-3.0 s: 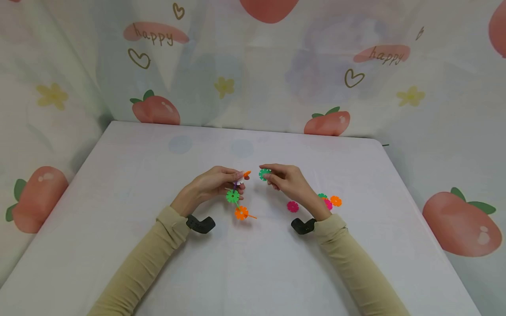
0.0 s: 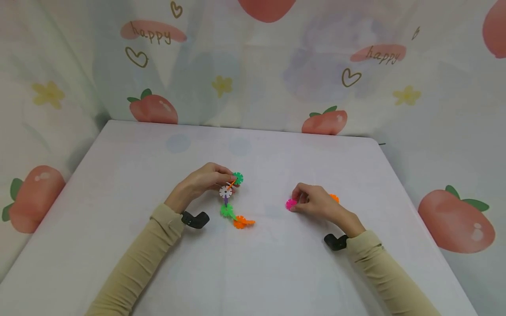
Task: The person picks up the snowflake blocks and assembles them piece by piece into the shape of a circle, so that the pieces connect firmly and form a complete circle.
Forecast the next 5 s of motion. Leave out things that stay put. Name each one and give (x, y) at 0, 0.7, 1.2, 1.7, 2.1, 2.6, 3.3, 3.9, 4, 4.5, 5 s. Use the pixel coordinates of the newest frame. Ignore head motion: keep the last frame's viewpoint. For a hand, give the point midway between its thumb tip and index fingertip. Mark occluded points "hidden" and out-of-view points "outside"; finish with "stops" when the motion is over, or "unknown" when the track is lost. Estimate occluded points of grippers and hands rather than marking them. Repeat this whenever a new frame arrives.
green snowflake block: (238, 178) (240, 179) (242, 179) (241, 181) (242, 184) (233, 184) (228, 181) stops
pink snowflake block: (291, 205) (266, 186) (254, 179) (250, 180) (248, 179) (240, 176) (235, 172) stops
blue snowflake block: (306, 189) (306, 189) (306, 189) (306, 189) (306, 189) (306, 189) (306, 189) (305, 189) (304, 189) (291, 181) (265, 175)
right hand: (301, 204) (277, 185) (265, 180) (260, 180) (259, 179) (275, 178) (311, 187) (316, 189) (315, 189) (300, 180) (275, 173)

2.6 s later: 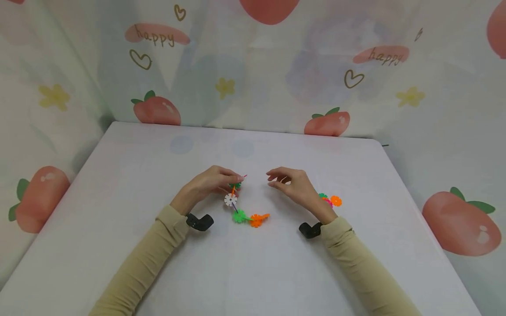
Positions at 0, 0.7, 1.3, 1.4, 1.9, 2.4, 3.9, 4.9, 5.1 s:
multicolored snowflake block chain: (236, 210) (231, 206) (231, 205) (231, 205) (231, 205) (230, 206) (224, 204) (239, 209) (238, 204)
green snowflake block: (236, 185) (230, 182) (230, 182) (230, 182) (230, 182) (231, 182) (230, 175) (230, 187) (227, 182)
pink snowflake block: (243, 177) (237, 173) (237, 174) (237, 174) (237, 174) (237, 174) (239, 175) (238, 179) (233, 175)
blue snowflake block: (307, 191) (307, 191) (307, 191) (307, 190) (293, 182) (267, 176) (248, 171) (242, 172) (234, 167)
left hand: (252, 180) (246, 177) (247, 177) (247, 177) (247, 176) (247, 176) (248, 176) (248, 178) (242, 172)
right hand: (277, 180) (313, 188) (318, 190) (317, 190) (302, 181) (277, 174) (258, 168) (259, 171) (272, 176)

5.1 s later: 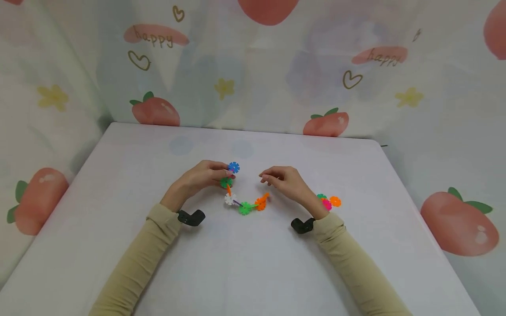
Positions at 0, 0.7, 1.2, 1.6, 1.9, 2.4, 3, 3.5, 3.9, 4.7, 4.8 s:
multicolored snowflake block chain: (237, 205) (233, 203) (232, 203) (231, 204) (231, 203) (230, 204) (229, 205) (231, 207) (231, 209) (231, 214) (228, 215)
orange snowflake block: (322, 202) (322, 202) (322, 202) (325, 201) (324, 202) (308, 193) (268, 178) (247, 170) (243, 171) (243, 174) (244, 175)
right hand: (271, 177) (315, 188) (332, 200) (333, 201) (332, 199) (316, 190) (279, 178) (259, 171) (255, 171) (253, 175) (253, 176)

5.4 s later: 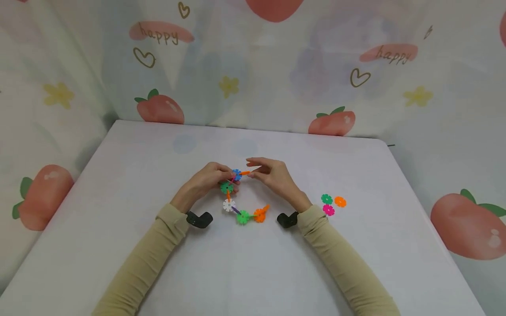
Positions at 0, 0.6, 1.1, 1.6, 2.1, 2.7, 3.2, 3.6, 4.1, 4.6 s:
orange snowflake block: (245, 173) (234, 168) (234, 167) (235, 168) stops
orange snowflake block: (340, 202) (340, 202) (341, 201) (341, 200) (336, 196) (301, 181) (274, 172) (253, 168) (244, 166) (245, 166)
right hand: (259, 170) (295, 179) (333, 191) (352, 200) (346, 195) (310, 180) (282, 170) (263, 165) (254, 164) (255, 164)

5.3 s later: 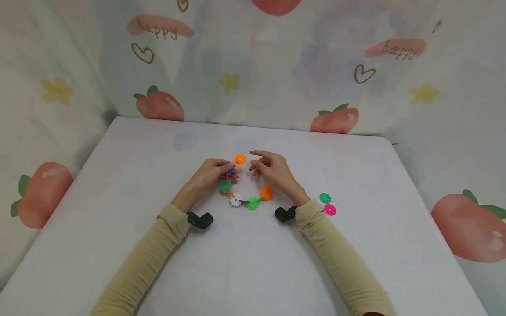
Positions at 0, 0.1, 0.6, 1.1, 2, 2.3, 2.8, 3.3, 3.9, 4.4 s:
multicolored snowflake block chain: (240, 202) (240, 203) (239, 207) (239, 207) (239, 208) (239, 208) (238, 208) (239, 209) (234, 212) (242, 208)
green snowflake block: (225, 187) (225, 187) (225, 194) (225, 195) stops
pink snowflake block: (229, 179) (227, 180) (225, 186) (224, 187) stops
blue snowflake block: (231, 172) (228, 173) (224, 178) (223, 178) stops
orange snowflake block: (235, 165) (233, 166) (230, 172) (229, 172) (228, 172) (228, 172) (228, 172) (230, 173) (229, 174) (224, 174)
orange snowflake block: (240, 159) (239, 161) (235, 166) (235, 166) (234, 166) (234, 166) (233, 166) (235, 168) (236, 169) (228, 168)
green snowflake block: (325, 198) (325, 198) (325, 198) (325, 198) (314, 189) (298, 182) (274, 173) (253, 168) (244, 168) (236, 165)
right hand: (260, 159) (265, 162) (298, 179) (331, 191) (323, 188) (307, 180) (283, 173) (263, 170) (254, 168) (278, 168)

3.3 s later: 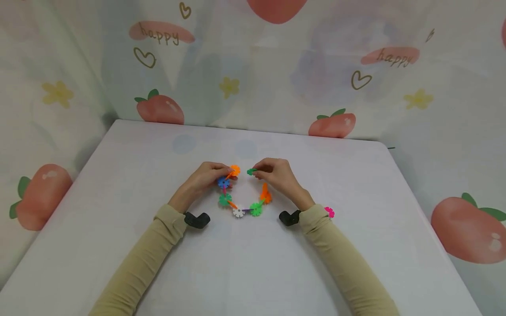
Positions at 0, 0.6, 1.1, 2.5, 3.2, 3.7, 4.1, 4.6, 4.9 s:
orange snowflake block: (229, 176) (229, 177) (224, 176) (221, 181) stops
orange snowflake block: (235, 170) (235, 172) (228, 171) (224, 176) stops
green snowflake block: (252, 171) (243, 171) (236, 168) (234, 169) stops
pink snowflake block: (329, 212) (329, 212) hidden (328, 211) (297, 188) (274, 176) (256, 169) (244, 169) (241, 168)
right hand: (262, 172) (254, 171) (277, 171) (337, 210) (306, 185) (284, 173) (267, 167) (253, 166) (250, 165)

